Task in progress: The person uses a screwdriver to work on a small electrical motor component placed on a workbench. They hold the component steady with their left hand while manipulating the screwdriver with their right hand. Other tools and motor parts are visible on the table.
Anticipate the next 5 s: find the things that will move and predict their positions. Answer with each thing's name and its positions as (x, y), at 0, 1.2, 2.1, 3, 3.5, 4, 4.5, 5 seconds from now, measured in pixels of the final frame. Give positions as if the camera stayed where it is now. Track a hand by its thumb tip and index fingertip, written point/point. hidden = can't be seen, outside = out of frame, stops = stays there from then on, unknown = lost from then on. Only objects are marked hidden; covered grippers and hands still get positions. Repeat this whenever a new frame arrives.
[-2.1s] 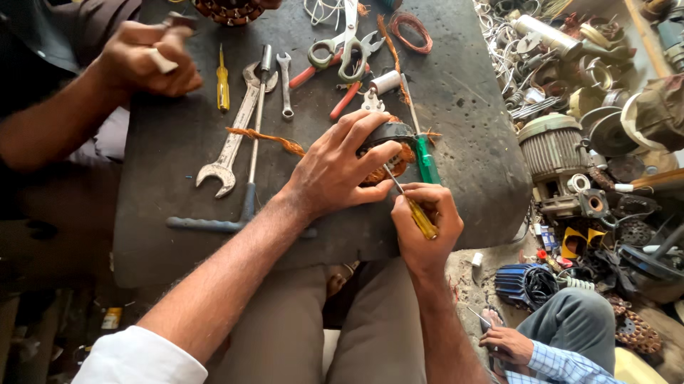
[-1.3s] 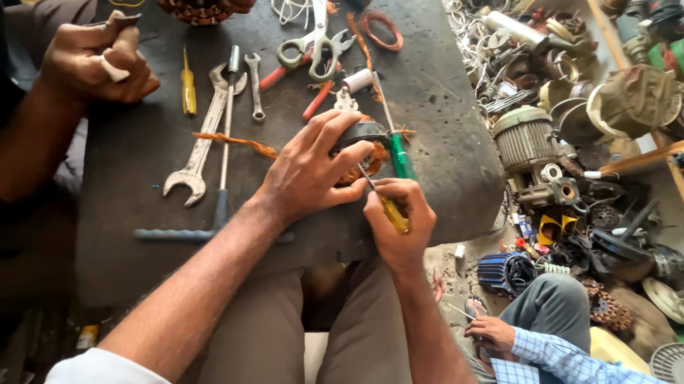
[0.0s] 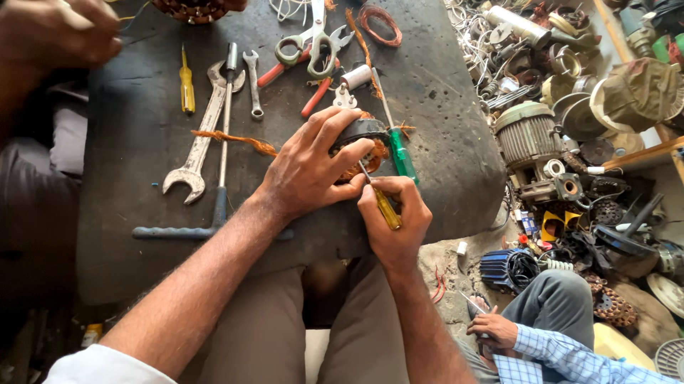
yellow-handled screwdriver: (381, 198) (385, 190) (383, 197) (383, 192) (382, 193) (368, 208) (381, 205) (380, 193)
small motor stator with copper windings: (356, 148) (366, 146) (364, 148) (365, 145) (363, 149) (360, 165) (364, 161) (365, 148)
left hand: (362, 177)/(366, 140) (370, 181)/(373, 138) (363, 181)/(374, 140) (367, 179)/(374, 139) (366, 176)/(375, 143) (359, 195)/(368, 153) (369, 188)/(374, 147) (367, 180)/(373, 125)
right hand: (368, 188)/(378, 184) (369, 174)/(378, 177) (371, 181)/(378, 184) (369, 178)/(376, 179) (366, 178)/(375, 180) (359, 193)/(369, 190) (371, 195)/(381, 193) (370, 180)/(379, 176)

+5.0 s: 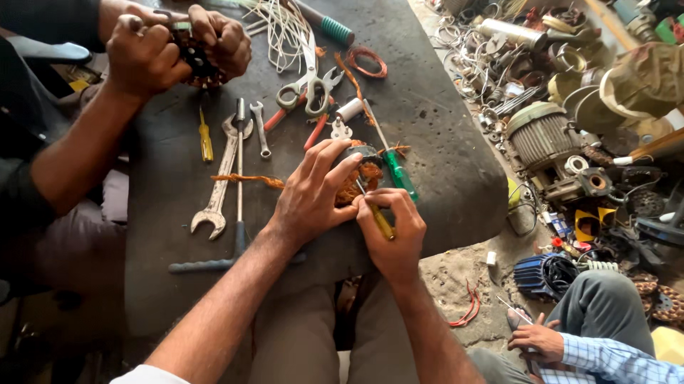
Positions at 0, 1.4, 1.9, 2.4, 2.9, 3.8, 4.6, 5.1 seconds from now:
yellow-handled screwdriver: (375, 213) (372, 215) (378, 210) (374, 212) (380, 208) (371, 228) (381, 212) (395, 214)
small motor stator with copper windings: (356, 174) (356, 175) (360, 173) (360, 171) (360, 173) (353, 190) (347, 177) (346, 173)
left hand: (364, 202)/(358, 152) (360, 200)/(359, 155) (365, 201)/(360, 155) (360, 198)/(362, 153) (365, 199)/(360, 153) (356, 213)/(349, 167) (356, 201)/(347, 153) (350, 199)/(345, 153)
right hand: (365, 202)/(372, 197) (358, 203)/(366, 199) (367, 198)/(373, 194) (361, 202)/(368, 198) (367, 196)/(373, 191) (361, 214)/(362, 210) (371, 202)/(376, 205) (382, 201)/(388, 204)

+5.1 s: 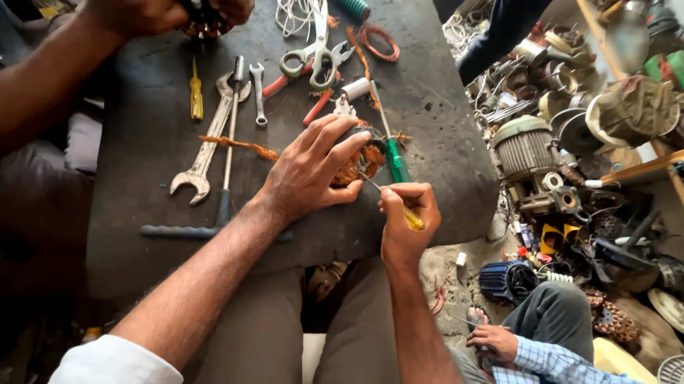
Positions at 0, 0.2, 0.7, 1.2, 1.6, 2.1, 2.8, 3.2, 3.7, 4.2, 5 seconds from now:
yellow-handled screwdriver: (400, 206) (398, 205) (391, 205) (395, 203) (400, 200) (395, 204) (386, 206) (384, 206) (379, 202) stops
right hand: (388, 190)/(394, 194) (386, 190)/(393, 191) (377, 193)/(385, 191) (382, 188)/(388, 187) (390, 183)/(393, 185) (383, 193)/(391, 190) (372, 195)/(380, 193) (370, 197)/(379, 193) (365, 190)/(372, 186) (361, 186)/(366, 182) (363, 186)/(367, 180)

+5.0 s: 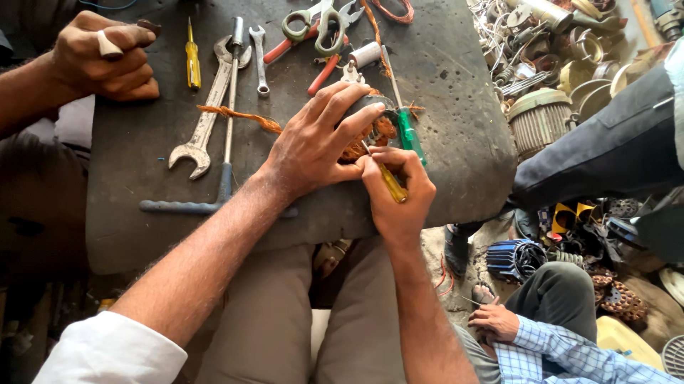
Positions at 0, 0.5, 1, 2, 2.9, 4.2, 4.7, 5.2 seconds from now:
yellow-handled screwdriver: (386, 175) (396, 177) (411, 178) (399, 183) (394, 183) (401, 180) (400, 181) (405, 179)
right hand: (371, 160)/(376, 154) (382, 164)/(388, 163) (399, 164)/(406, 163) (386, 170)/(393, 168) (381, 171)/(388, 169) (387, 166)/(396, 165) (387, 167)/(395, 166) (396, 162)/(401, 163)

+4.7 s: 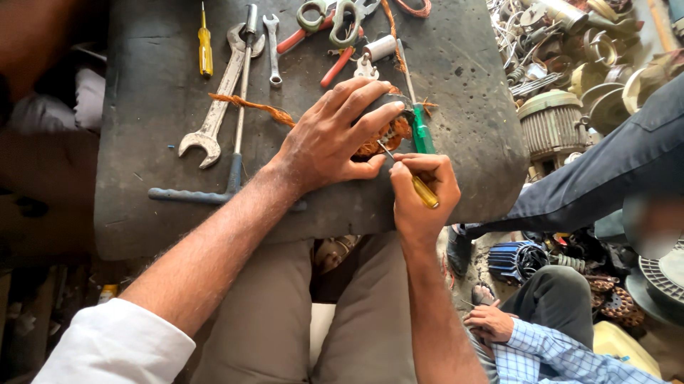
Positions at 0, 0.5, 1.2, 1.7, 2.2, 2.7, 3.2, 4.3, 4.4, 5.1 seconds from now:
yellow-handled screwdriver: (413, 179) (418, 177) (420, 177) (418, 177) (412, 181) (419, 176) (420, 176) (422, 172) stops
right hand: (400, 164)/(409, 164) (410, 160)/(415, 160) (410, 163)/(414, 161) (406, 164)/(412, 162) (398, 166)/(405, 165) (410, 158)/(413, 158) (410, 158)/(414, 158) (412, 160)/(413, 153) (405, 164)/(410, 155) (416, 159)/(414, 151)

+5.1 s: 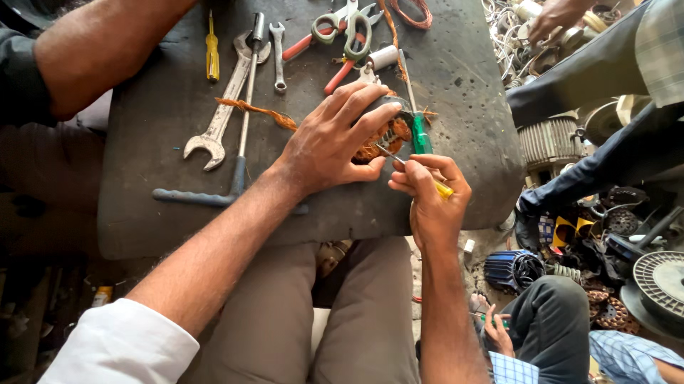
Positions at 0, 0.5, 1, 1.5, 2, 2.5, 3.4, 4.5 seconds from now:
yellow-handled screwdriver: (421, 174) (416, 175) (410, 178) (409, 179) (408, 180) (408, 184) (410, 173) (424, 180)
small motor stator with copper windings: (383, 129) (382, 128) (383, 131) (384, 136) (390, 147) (392, 147) (393, 133) (389, 133)
left hand: (380, 159)/(394, 104) (379, 162)/(392, 102) (380, 160)/(395, 105) (384, 166)/(397, 111) (389, 175)/(401, 122) (390, 177)/(408, 125) (390, 164)/(405, 110) (382, 161)/(400, 109)
right hand: (415, 163)/(413, 156) (406, 168)/(409, 162) (395, 172)/(403, 163) (393, 170)/(402, 162) (394, 166)/(402, 159) (396, 176)/(404, 163) (402, 165)/(410, 156) (430, 170)/(422, 171)

